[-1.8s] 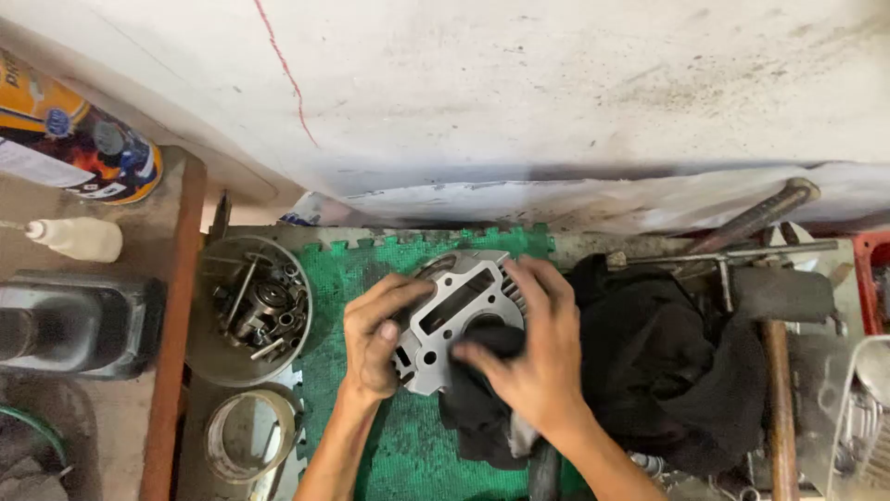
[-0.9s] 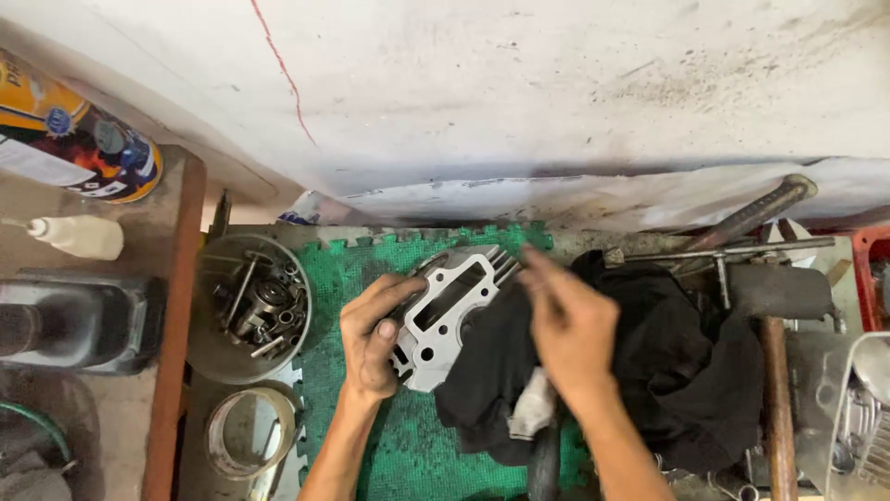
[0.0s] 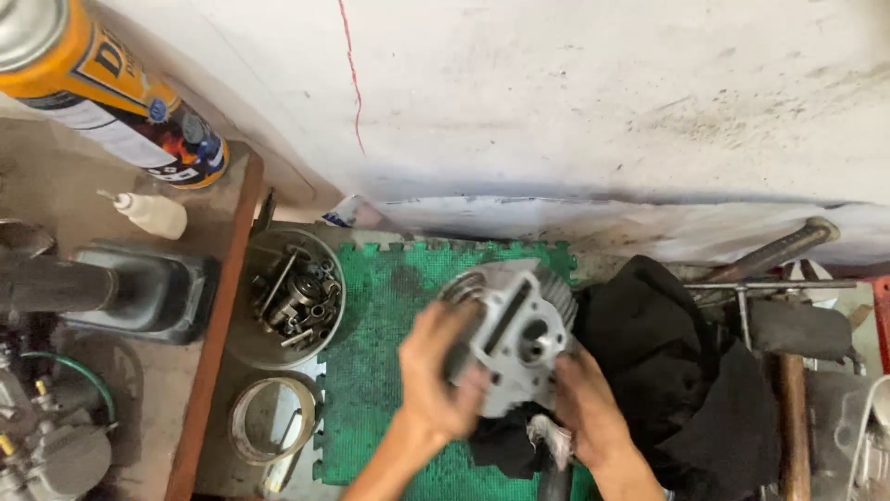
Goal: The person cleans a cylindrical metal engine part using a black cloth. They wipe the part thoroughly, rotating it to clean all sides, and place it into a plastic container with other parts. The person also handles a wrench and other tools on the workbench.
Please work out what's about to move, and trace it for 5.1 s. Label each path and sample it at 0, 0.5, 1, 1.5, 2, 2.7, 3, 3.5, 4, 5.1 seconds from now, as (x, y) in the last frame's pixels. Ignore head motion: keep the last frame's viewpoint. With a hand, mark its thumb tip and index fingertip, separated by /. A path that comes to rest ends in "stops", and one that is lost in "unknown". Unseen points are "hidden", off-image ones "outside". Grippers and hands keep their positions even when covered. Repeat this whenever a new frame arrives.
silver finned cylinder head: (510, 334) (630, 395) (544, 435) (413, 463) outside hidden outside outside outside hidden
left hand: (482, 362)/(473, 306) (475, 395)/(485, 302) (478, 455)/(511, 333) outside/(308, 418) outside unknown
right hand: (562, 355)/(554, 331) (582, 472)/(577, 439) unknown

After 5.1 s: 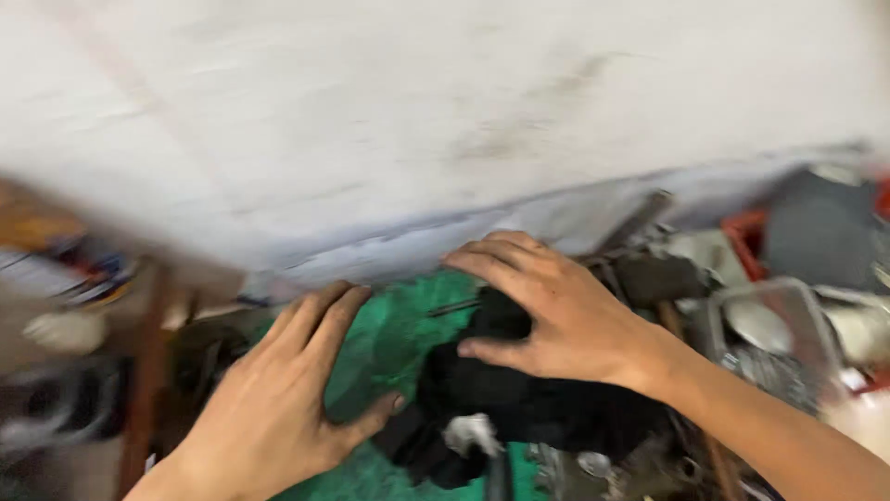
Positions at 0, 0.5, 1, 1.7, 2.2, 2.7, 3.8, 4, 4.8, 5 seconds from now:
black cloth: (535, 404) (549, 332) (670, 326) (816, 271) (631, 389) (661, 313) (633, 284) (633, 284) (612, 294) (663, 346)
round silver engine cover: (758, 326) (758, 326) (758, 326) (758, 326) (758, 326) (758, 326) (760, 326) (612, 345) (418, 349) (428, 349)
left hand: (391, 405)/(360, 286) (499, 387)/(522, 319) unknown
right hand: (463, 356)/(444, 262) (571, 394)/(563, 327) (673, 471)/(673, 338) (853, 345)/(838, 313) (681, 415)/(658, 320) (702, 391)/(726, 356) (783, 333)/(791, 325) (654, 348)/(660, 337) (651, 343)/(666, 333) (666, 419)/(673, 408)

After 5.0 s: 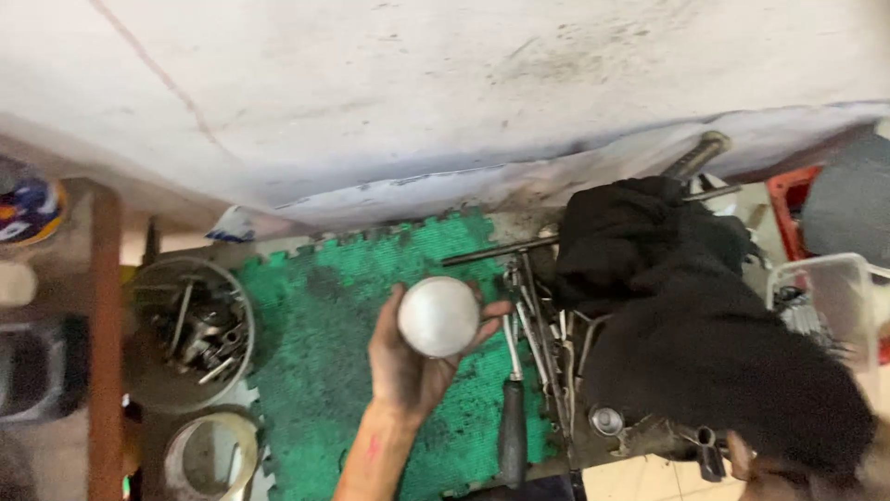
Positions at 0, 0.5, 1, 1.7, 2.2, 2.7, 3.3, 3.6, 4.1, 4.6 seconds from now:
black cloth: (688, 320) (584, 313) (584, 313) (584, 313) (584, 313) (584, 313) (584, 313) (575, 322) (579, 315) (587, 306)
round silver engine cover: (438, 316) (446, 319) (450, 327) (575, 394) (406, 411) (384, 442) (322, 380) (398, 259) (406, 260) (390, 251)
clear plastic container of engine parts: (823, 309) (823, 309) (823, 309) (831, 344) (777, 347) (631, 356) (367, 324) (343, 348) stops
left hand: (393, 284)/(458, 281) (399, 289)/(449, 289) (411, 300)/(435, 297) (554, 356)/(567, 358) (369, 385)/(398, 373) (329, 438)/(382, 404) (268, 398)/(308, 354) (345, 267)/(369, 233) (362, 211)/(404, 206) (342, 210)/(393, 184)
right hand: (690, 400)/(702, 390) (622, 344)/(652, 310) (668, 371)/(684, 344) (838, 422)/(845, 398) unknown

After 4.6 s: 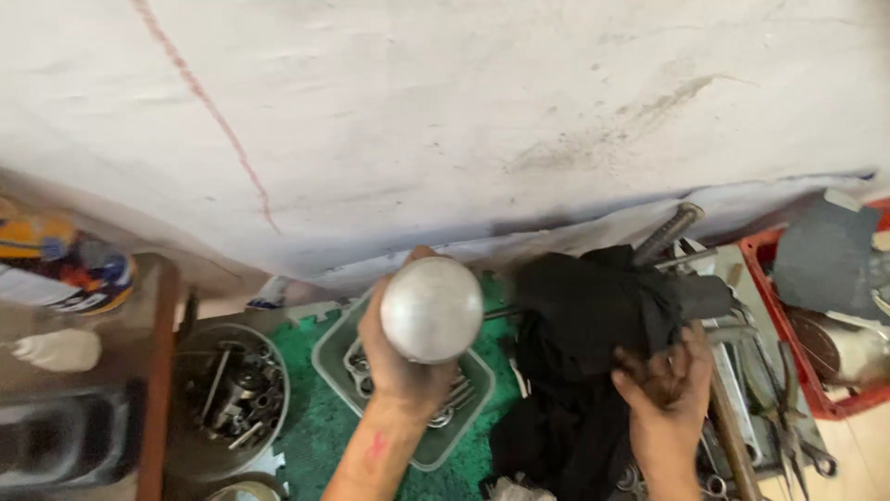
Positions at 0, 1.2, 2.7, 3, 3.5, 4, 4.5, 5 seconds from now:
black cloth: (591, 348) (581, 351) (572, 366) (586, 371) (566, 359) (537, 359) (553, 354) (592, 348)
round silver engine cover: (431, 309) (423, 316) (436, 319) (444, 325) (473, 328) (464, 332) (455, 336) (447, 340)
left hand: (390, 277)/(429, 253) (383, 277)/(422, 262) (413, 268)/(438, 278) (423, 270)/(449, 287) (449, 279)/(472, 293) (535, 377)/(537, 358) (536, 356)/(529, 329) (409, 292)/(443, 309)
right hand: (626, 377)/(683, 332) (718, 304)/(742, 301) (608, 351)/(626, 348) (697, 440)/(696, 416) (564, 370)/(557, 340) (549, 309)/(546, 298) (509, 331)/(519, 312) (709, 333)/(687, 293)

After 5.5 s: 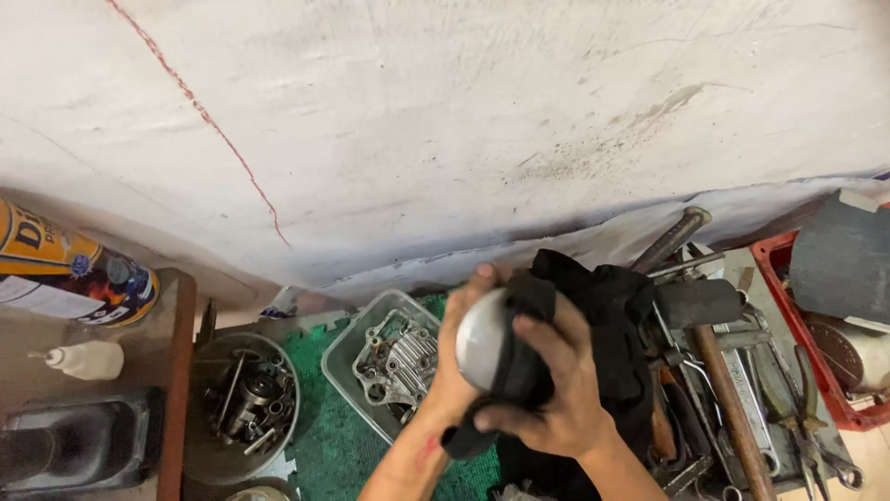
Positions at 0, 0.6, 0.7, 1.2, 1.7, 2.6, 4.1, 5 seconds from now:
black cloth: (584, 348) (598, 361) (603, 363) (601, 338) (591, 365) (597, 384) (593, 358) (600, 365)
round silver engine cover: (485, 340) (491, 352) (492, 355) (497, 367) (498, 357) (540, 366) (467, 337) (495, 343)
left hand: (501, 313)/(504, 294) (541, 340)/(533, 334) (548, 350)/(536, 342) (459, 306)/(505, 332) (448, 317)/(492, 326) (503, 336)/(529, 330) (420, 275)/(465, 299) (515, 305)/(518, 312)
right hand: (475, 415)/(520, 331) (471, 354)/(506, 281) (480, 341)/(514, 281) (643, 292)/(662, 264) (538, 396)/(542, 351) (499, 363)/(537, 315) (694, 321)/(706, 305) (555, 377)/(523, 308)

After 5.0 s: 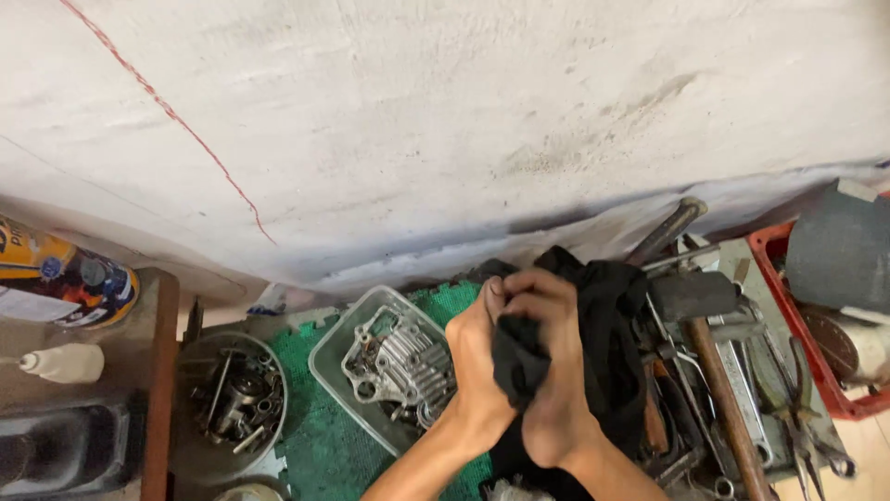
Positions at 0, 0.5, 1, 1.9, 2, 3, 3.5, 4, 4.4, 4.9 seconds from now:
black cloth: (591, 362) (592, 357) (575, 346) (557, 351) (598, 353) (561, 363) (556, 358) (583, 349) (591, 343) (597, 344)
round silver engine cover: (486, 339) (501, 342) (489, 337) (471, 315) (473, 316) (516, 338) (503, 340) (500, 328) (525, 364) (524, 368)
left hand: (508, 300)/(511, 307) (508, 283)/(521, 314) (448, 277)/(505, 296) (412, 304)/(459, 278) (415, 319)/(460, 294) (492, 298)/(515, 307) (470, 312)/(510, 316) (513, 352)/(510, 307) (543, 368)/(513, 317) (573, 423)/(515, 323)
right hand: (545, 374)/(515, 303) (510, 386)/(521, 301) (659, 238)/(630, 247) (539, 359)/(576, 322) (516, 352)/(543, 301) (565, 311)/(561, 303) (546, 324)/(541, 308) (506, 362)/(523, 304) (538, 307)/(521, 313) (537, 324)/(531, 312)

